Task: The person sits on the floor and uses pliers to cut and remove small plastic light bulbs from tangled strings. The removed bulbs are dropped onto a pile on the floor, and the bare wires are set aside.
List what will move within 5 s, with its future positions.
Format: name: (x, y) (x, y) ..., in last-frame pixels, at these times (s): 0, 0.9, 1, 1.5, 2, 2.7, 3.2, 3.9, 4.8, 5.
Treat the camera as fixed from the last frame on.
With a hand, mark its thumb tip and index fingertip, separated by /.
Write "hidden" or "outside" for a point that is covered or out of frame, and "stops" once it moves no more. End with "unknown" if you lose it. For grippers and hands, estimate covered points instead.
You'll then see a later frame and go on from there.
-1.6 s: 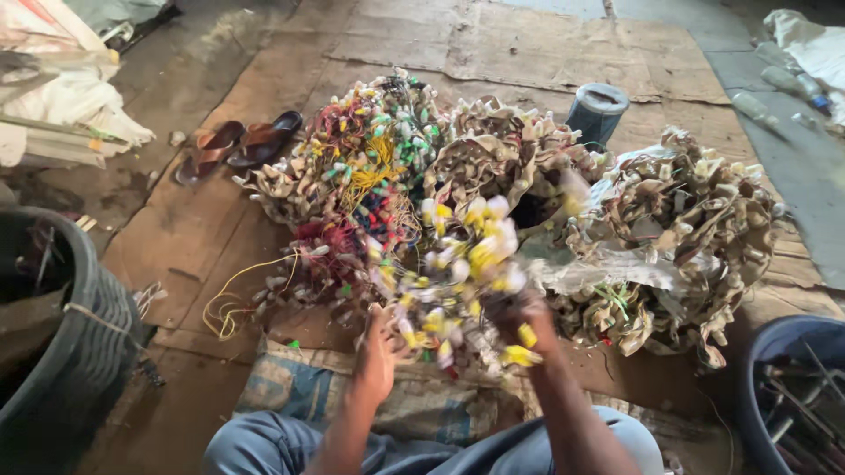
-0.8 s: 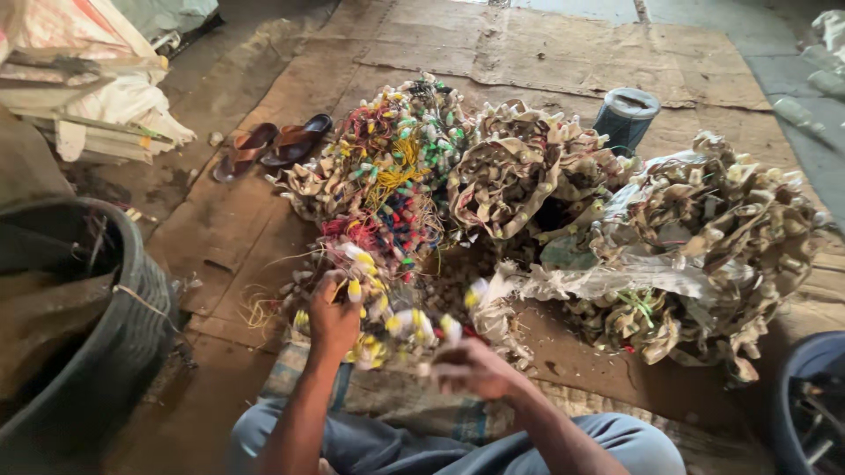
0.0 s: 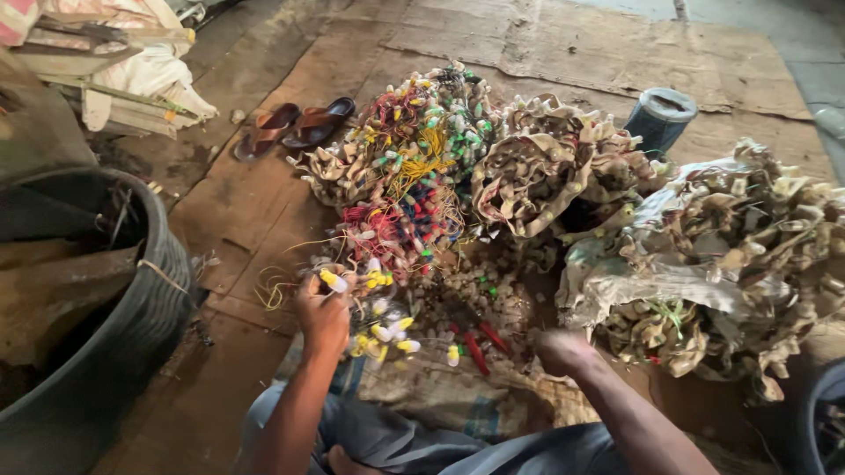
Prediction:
yellow-bulb string light bundle: (372, 317) (436, 320) (438, 319) (436, 334) (444, 324) (444, 324) (444, 324) (415, 328) (429, 340) (428, 337)
short pale wire piece: hidden hidden (358, 305) (352, 305) (392, 363) hidden hidden hidden hidden hidden
left hand: (351, 275)/(342, 270) (322, 307)/(320, 305) (329, 298)/(333, 298) (317, 277)/(328, 288) (367, 322)/(375, 327) (353, 325)/(367, 326) (410, 318)/(401, 319) (309, 285)/(318, 301) (379, 305)/(387, 299) (383, 305)/(392, 299)
right hand: (535, 361)/(524, 327) (476, 300)/(464, 299) (484, 299)/(469, 294) (473, 326)/(475, 313) (403, 361)/(394, 360) (565, 364)/(546, 333) (713, 472)/(714, 435) (474, 316)/(472, 312) (460, 331)/(464, 315) (456, 336)/(462, 314)

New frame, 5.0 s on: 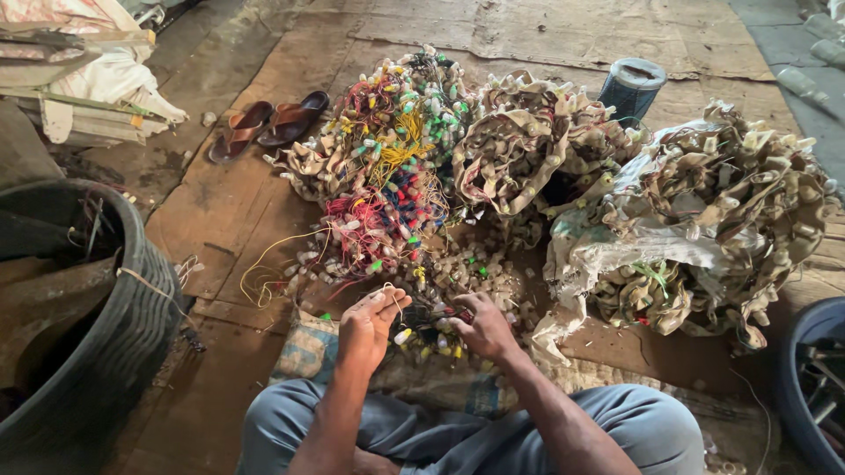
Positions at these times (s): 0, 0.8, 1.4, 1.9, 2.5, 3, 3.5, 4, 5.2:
yellow-bulb string light bundle: (425, 325) (430, 324) (433, 342) (431, 344) (393, 308) (395, 315) (394, 314) stops
left hand: (379, 296)/(388, 289) (444, 361)/(420, 343) (440, 341)/(436, 327) (423, 340)/(425, 319) (373, 300)/(359, 280) (442, 326)/(439, 316) (439, 320)/(436, 312) (437, 318)/(435, 311) (429, 313)/(428, 308)
right hand: (453, 322)/(458, 299) (474, 293)/(469, 292) (468, 328)/(473, 322) (478, 357)/(471, 345) (485, 300)/(482, 301) (452, 307)/(449, 316) (452, 315)/(450, 315) (467, 312)/(464, 296) (467, 308)/(477, 296)

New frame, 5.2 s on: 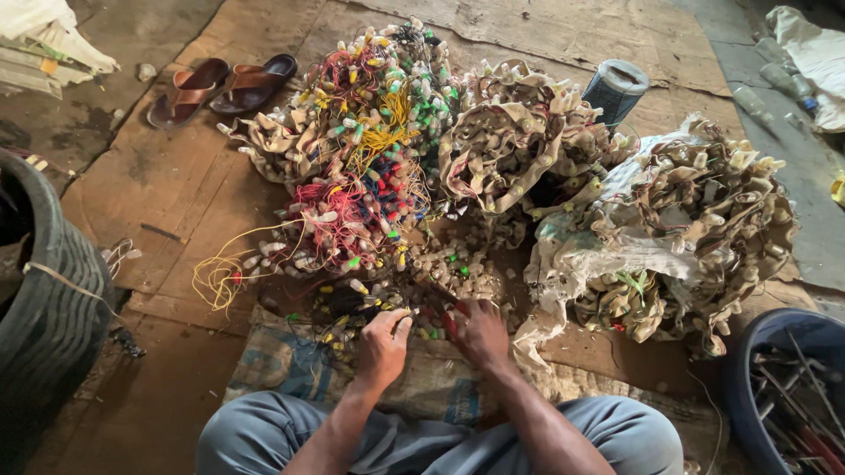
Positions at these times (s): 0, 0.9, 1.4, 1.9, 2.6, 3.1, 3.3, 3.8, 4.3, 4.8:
red-handled pliers: (446, 306) (452, 345) (422, 347) (425, 342) (466, 305) (476, 314) (491, 330) stops
left hand: (408, 320)/(407, 314) (383, 297)/(382, 291) (386, 302)/(384, 295) (391, 309)/(390, 298) (372, 297)/(377, 293) (370, 299)/(376, 295) (388, 307)/(390, 303) (427, 336)/(425, 325) (412, 333)/(413, 329) (420, 332)/(414, 330)
right hand: (446, 314)/(455, 301) (467, 385)/(455, 362) (445, 396)/(433, 377) (443, 392)/(431, 372) (455, 334)/(454, 344) (467, 332)/(477, 318) (430, 345)/(434, 334) (441, 310)/(437, 328) (434, 322)/(431, 315) (447, 316)/(440, 305)

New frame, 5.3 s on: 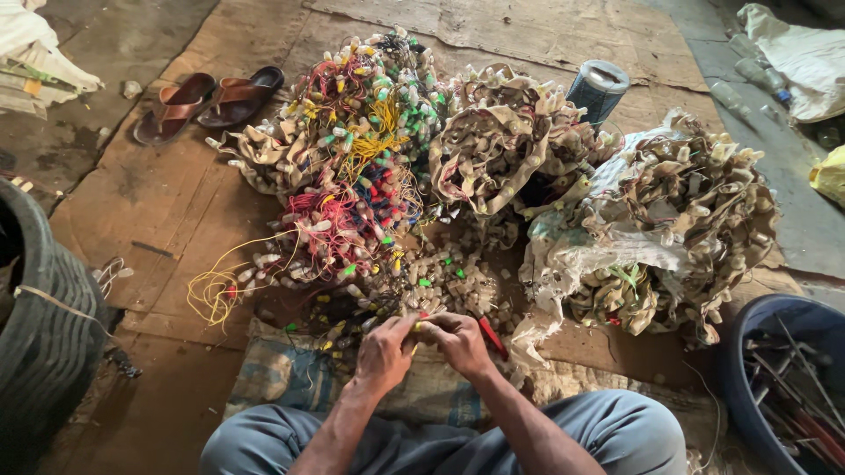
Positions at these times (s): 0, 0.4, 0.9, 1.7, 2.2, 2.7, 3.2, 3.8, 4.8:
red-handled pliers: (486, 329) (486, 329) (468, 333) (438, 347) (427, 345) (427, 340) (456, 328) (468, 338) (468, 338)
left hand: (413, 338)/(414, 318) (421, 336)/(421, 318) (403, 319)/(401, 319) (386, 301)/(381, 296) (389, 308)/(384, 303) (393, 312)/(390, 305) (372, 299)/(372, 300) (369, 303)/(373, 307) (406, 327)/(402, 326)
right hand: (426, 324)/(419, 324) (435, 312)/(428, 320) (480, 322)/(492, 328) (459, 392)/(446, 370) (451, 394)/(436, 374) (429, 374)/(435, 372) (456, 341)/(458, 345) (383, 356)/(379, 336) (426, 331)/(423, 320)

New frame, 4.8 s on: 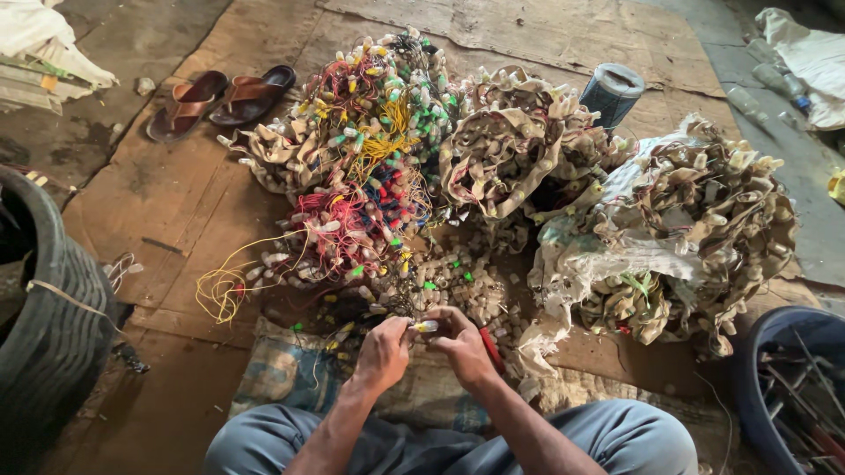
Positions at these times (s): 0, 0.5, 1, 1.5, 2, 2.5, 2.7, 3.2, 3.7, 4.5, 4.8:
red-handled pliers: (486, 340) (486, 340) (486, 340) (486, 340) (486, 340) (460, 331) (458, 341) (451, 341) (432, 354) (428, 348) (456, 333)
left hand: (412, 329)/(409, 327) (413, 327)/(409, 322) (410, 324)/(406, 325) (413, 329)/(411, 316) (409, 322)/(408, 315) (401, 316)/(400, 311) (396, 314)/(398, 306) (392, 313)/(391, 309) (396, 316)/(393, 310) (399, 317)/(397, 309) (382, 309)/(384, 306)
right hand: (433, 333)/(430, 322) (436, 324)/(431, 317) (446, 324)/(443, 307) (436, 321)/(429, 315) (453, 327)/(454, 314) (470, 339)/(479, 345) (468, 345)/(465, 346) (465, 357)/(469, 362) (447, 390)/(454, 378) (431, 373)/(439, 380) (452, 347)/(456, 361)

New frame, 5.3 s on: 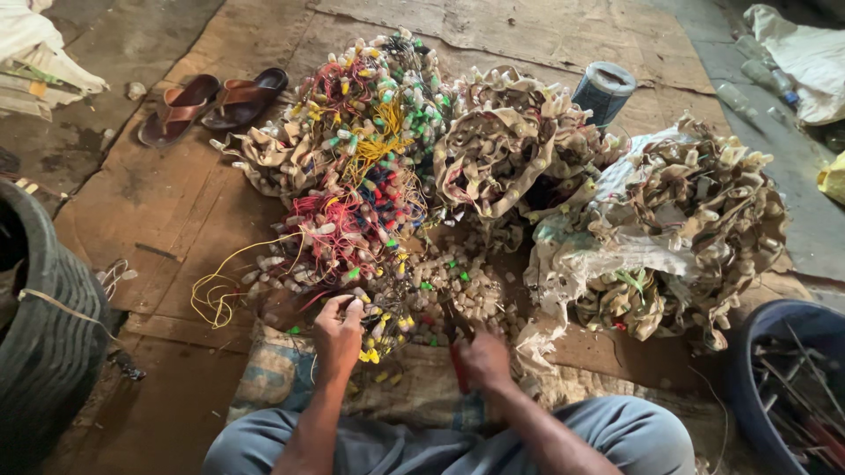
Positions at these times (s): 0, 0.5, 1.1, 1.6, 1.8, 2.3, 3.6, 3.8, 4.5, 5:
red-handled pliers: (458, 338) (460, 359) (460, 359) (460, 359) (460, 359) (460, 359) (462, 343) (458, 337) (420, 343) (419, 342)
left hand: (357, 302)/(357, 298) (337, 304)/(314, 284) (412, 334)/(415, 328) (417, 332)/(416, 329) (418, 331)/(416, 326) (413, 330)/(415, 321) (408, 322)/(407, 310) (407, 319)/(403, 311) (384, 306)/(382, 302) (390, 311)/(390, 312)
right hand: (455, 338)/(461, 327) (424, 317)/(422, 308) (435, 327)/(431, 315) (447, 323)/(439, 311) (464, 313)/(457, 290) (435, 323)/(428, 319) (473, 346)/(482, 328) (459, 354)/(464, 356) (421, 371)/(432, 372) (420, 374)/(430, 364)

